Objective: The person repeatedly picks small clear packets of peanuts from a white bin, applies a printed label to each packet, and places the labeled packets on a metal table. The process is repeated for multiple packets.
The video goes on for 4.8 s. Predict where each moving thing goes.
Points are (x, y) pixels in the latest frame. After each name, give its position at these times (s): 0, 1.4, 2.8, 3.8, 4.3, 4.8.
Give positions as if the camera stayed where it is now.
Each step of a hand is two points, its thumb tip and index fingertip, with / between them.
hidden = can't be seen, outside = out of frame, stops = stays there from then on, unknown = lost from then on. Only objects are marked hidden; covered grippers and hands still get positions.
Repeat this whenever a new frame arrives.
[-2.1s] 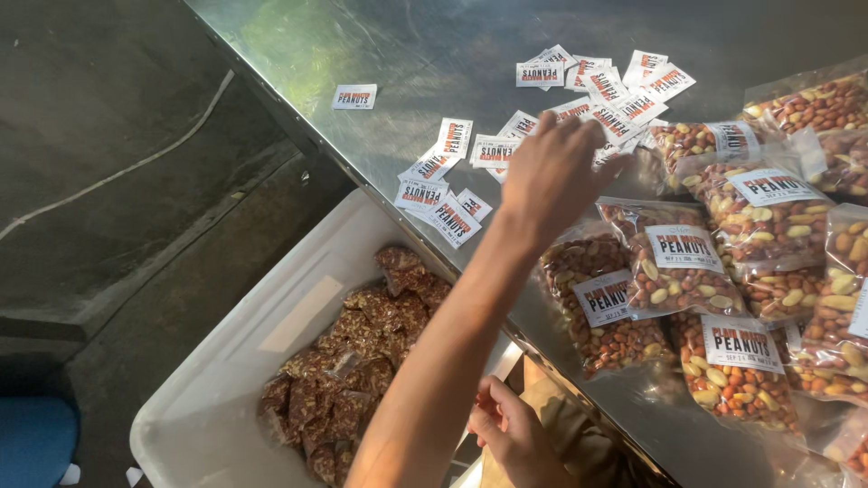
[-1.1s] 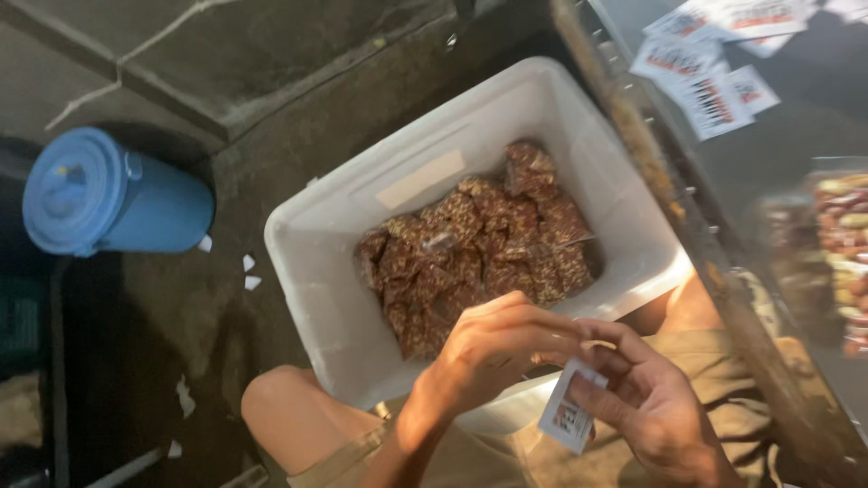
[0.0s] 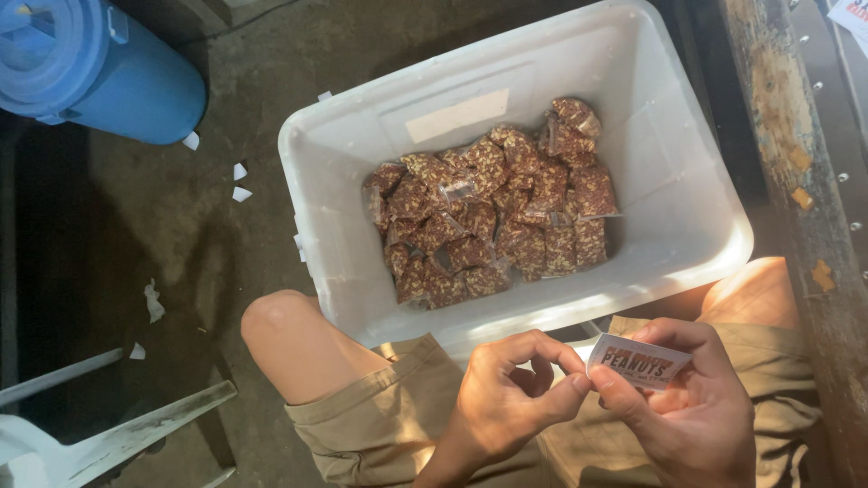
white printed peanut label: (637, 363) (638, 364) (647, 363) (633, 360) (594, 350) (589, 357)
right hand: (606, 381)/(638, 340) (605, 383)/(639, 339) (613, 384)/(647, 338) (624, 389)/(628, 337) (611, 368)/(649, 308) (604, 376)/(612, 369)

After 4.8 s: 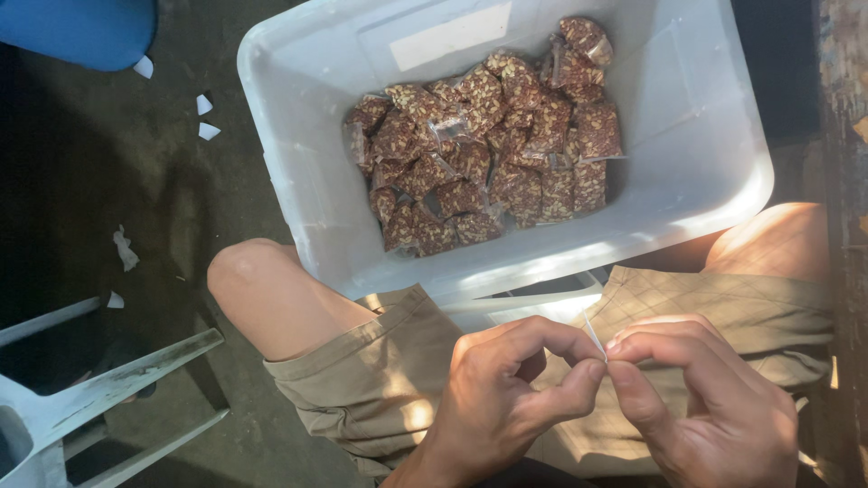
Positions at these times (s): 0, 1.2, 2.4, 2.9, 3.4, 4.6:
white printed peanut label: (595, 338) (628, 342) (651, 354) (651, 352) (645, 355) (674, 362)
left hand: (596, 371)/(586, 355) (596, 389)/(592, 370) (597, 385)/(598, 367) (600, 379)/(601, 365) (601, 382)/(593, 360) (595, 370)/(595, 351)
right hand: (612, 357)/(620, 350) (617, 368)/(628, 310) (631, 377)/(672, 319) (633, 376)/(672, 320) (641, 372)/(661, 326) (631, 379)/(649, 311)

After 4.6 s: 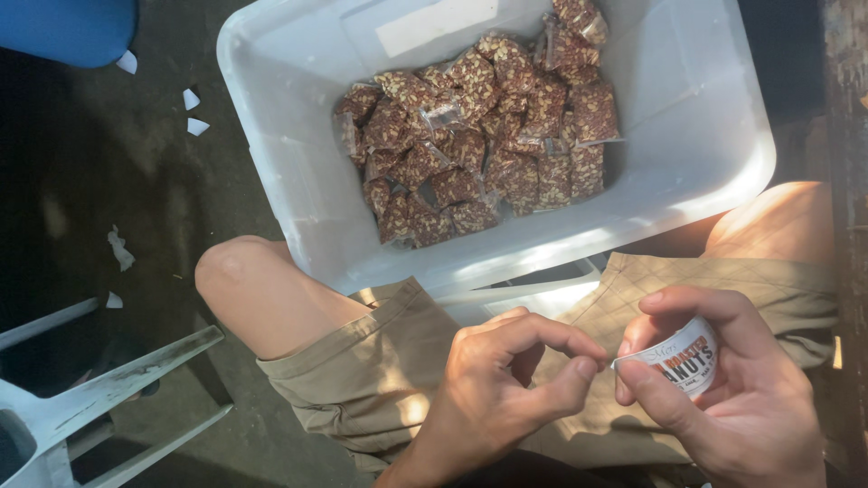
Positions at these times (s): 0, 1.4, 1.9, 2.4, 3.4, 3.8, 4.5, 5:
white printed peanut label: (674, 359) (679, 365) (679, 367) (682, 369) (681, 373) (684, 375) stops
left hand: (591, 369)/(593, 349) (598, 379)/(600, 365) (596, 386)/(597, 366) (600, 394)/(600, 373) (600, 398)/(597, 383) (606, 401)/(595, 382) (599, 409)/(599, 396) (605, 412)/(593, 400)
right hand: (630, 375)/(649, 305) (633, 384)/(658, 323) (633, 386)/(662, 322) (640, 389)/(665, 326) (639, 394)/(656, 333) (642, 395)/(662, 333) (647, 412)/(658, 349) (650, 407)/(660, 344)

